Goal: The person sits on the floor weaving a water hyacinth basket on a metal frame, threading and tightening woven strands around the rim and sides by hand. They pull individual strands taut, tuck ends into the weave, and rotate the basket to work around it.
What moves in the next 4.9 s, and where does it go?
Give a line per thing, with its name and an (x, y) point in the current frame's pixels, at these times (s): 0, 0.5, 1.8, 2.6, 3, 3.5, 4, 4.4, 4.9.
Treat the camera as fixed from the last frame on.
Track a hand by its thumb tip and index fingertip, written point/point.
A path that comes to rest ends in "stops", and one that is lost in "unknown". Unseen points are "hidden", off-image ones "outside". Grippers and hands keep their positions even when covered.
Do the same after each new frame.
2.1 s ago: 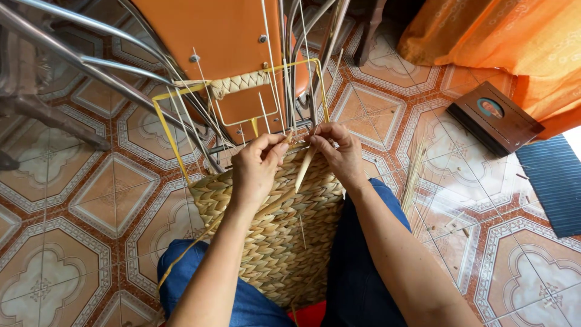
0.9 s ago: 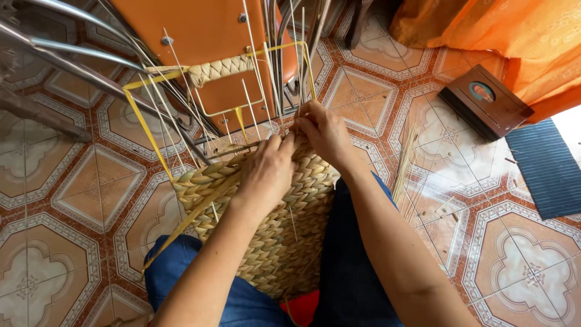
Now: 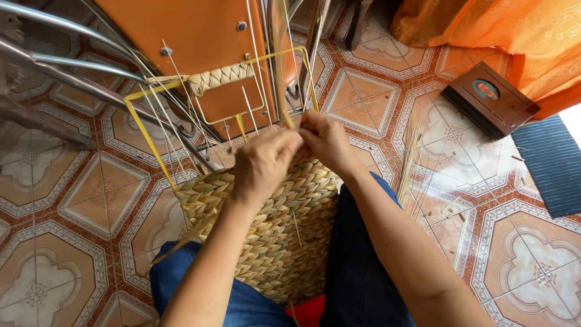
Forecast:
dried water hyacinth strand: (195, 232) (199, 233) (210, 144) (137, 74) (115, 100) (199, 196) (198, 195) (190, 203) (242, 169)
left hand: (295, 136)/(294, 135) (285, 164)/(270, 146) (268, 126)/(273, 129) (275, 168)/(261, 147) (256, 170)/(250, 163) (262, 148)/(257, 136) (238, 161)/(233, 158) (265, 178)/(245, 163) (246, 166)/(238, 163)
right hand: (296, 131)/(293, 129) (289, 133)/(293, 129) (287, 136)/(288, 132) (281, 139)/(286, 134) (280, 149)/(276, 137) (272, 144)/(274, 140) (266, 150)/(264, 147) (269, 145)/(269, 135) (255, 168)/(250, 155)

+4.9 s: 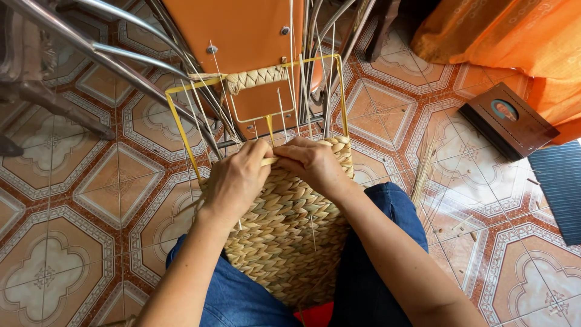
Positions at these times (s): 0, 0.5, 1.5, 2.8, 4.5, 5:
dried water hyacinth strand: (265, 162) (240, 146) (246, 119) (241, 154) (217, 183) (216, 182)
left hand: (269, 159)/(262, 156) (272, 175)/(265, 166) (270, 145)/(269, 128) (230, 165)/(239, 162) unknown
right hand: (278, 162)/(274, 148) (284, 148)/(287, 136) (287, 166)/(281, 146) (298, 160)/(286, 149) (286, 165)/(274, 153) (285, 164)/(274, 154)

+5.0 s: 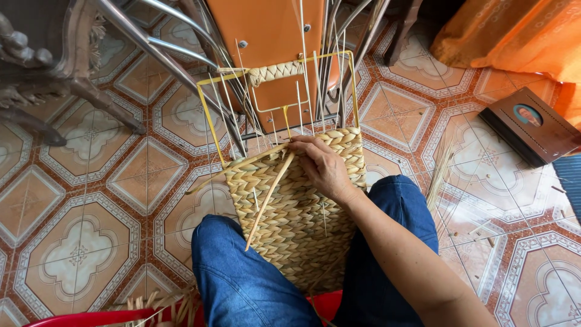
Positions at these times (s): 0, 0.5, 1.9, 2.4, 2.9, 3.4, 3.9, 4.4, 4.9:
woven basket on yellow metal frame: (296, 186) (298, 186) (303, 178) (303, 178) (303, 178) (298, 176) stops
dried water hyacinth strand: (241, 163) (242, 162) (242, 160) (242, 160) (242, 160) (209, 176) (218, 173) (217, 169) (221, 167)
dried water hyacinth strand: hidden hidden (275, 201) (262, 238) (234, 222) (279, 142) (217, 224) (212, 232) (214, 223)
right hand: (303, 156)/(293, 145) (304, 155)/(294, 144) (291, 187)/(288, 178) (317, 146)/(310, 128) (306, 150)/(303, 144) (308, 137)/(308, 131) (303, 136)/(304, 128) (307, 135)/(307, 127) (310, 135)/(307, 126)

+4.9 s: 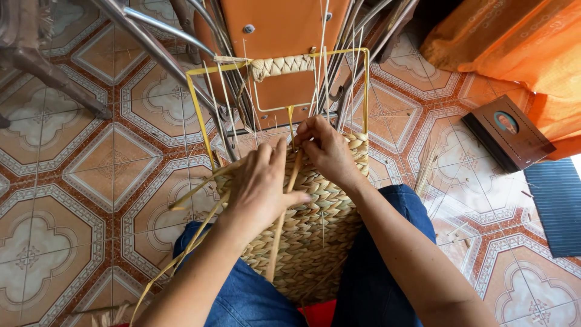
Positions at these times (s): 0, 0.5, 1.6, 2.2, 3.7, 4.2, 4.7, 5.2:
dried water hyacinth strand: (195, 238) (224, 220) (190, 245) (253, 161) (225, 125) (229, 135) (184, 142) (250, 158)
left hand: (286, 169)/(280, 146) (265, 142)/(251, 131) (278, 166)/(261, 149) (253, 162)/(248, 154) (254, 127)/(259, 118) (249, 131)/(257, 133) (136, 208)/(138, 134) (245, 164)/(240, 156)
right hand: (307, 141)/(304, 130) (278, 151)/(278, 141) (284, 142)/(289, 138) (272, 159)/(267, 148) (277, 146)/(283, 141) (278, 140)/(282, 141) (267, 146)/(268, 144) (267, 146)/(272, 137)

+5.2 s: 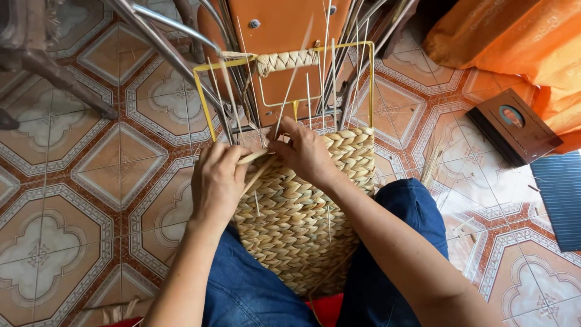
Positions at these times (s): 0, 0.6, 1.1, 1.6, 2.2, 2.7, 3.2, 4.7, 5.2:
dried water hyacinth strand: (252, 157) (259, 156) (259, 171) (256, 178) (244, 189) stops
dried water hyacinth strand: hidden hidden hidden hidden hidden hidden hidden (214, 191) (246, 157)
left hand: (248, 163)/(243, 154) (247, 165)/(250, 161) (253, 147)/(255, 139) (255, 156)/(250, 148) (188, 184)/(177, 175) unknown
right hand: (270, 144)/(274, 135) (278, 138)/(274, 132) (266, 145)/(267, 139) (263, 144)/(263, 138) (280, 146)/(273, 132) (318, 158)/(310, 157) (316, 160)/(309, 158) (296, 173)/(296, 169) (271, 149)/(269, 134)

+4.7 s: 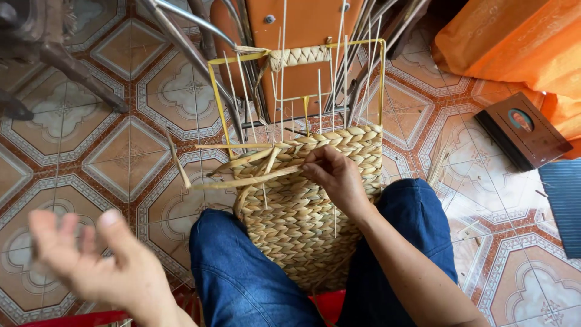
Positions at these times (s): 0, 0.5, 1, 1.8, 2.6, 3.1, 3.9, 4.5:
dried water hyacinth strand: (222, 184) (254, 152) (178, 196) (254, 158) (222, 145) (231, 114) (134, 157) (225, 159)
left hand: (141, 210)/(116, 202) (247, 156)/(246, 150) (261, 147)/(258, 139) (272, 160)/(257, 149) (221, 156)/(217, 154) (247, 132)/(251, 114) (195, 139)/(217, 112) (217, 154)/(204, 155)
right hand: (303, 169)/(303, 165) (279, 144)/(277, 130) (279, 155)/(285, 152) (269, 129)/(274, 127) (253, 148)/(252, 139) (259, 136)/(266, 136) (260, 141)/(259, 143) (253, 139)/(259, 135)

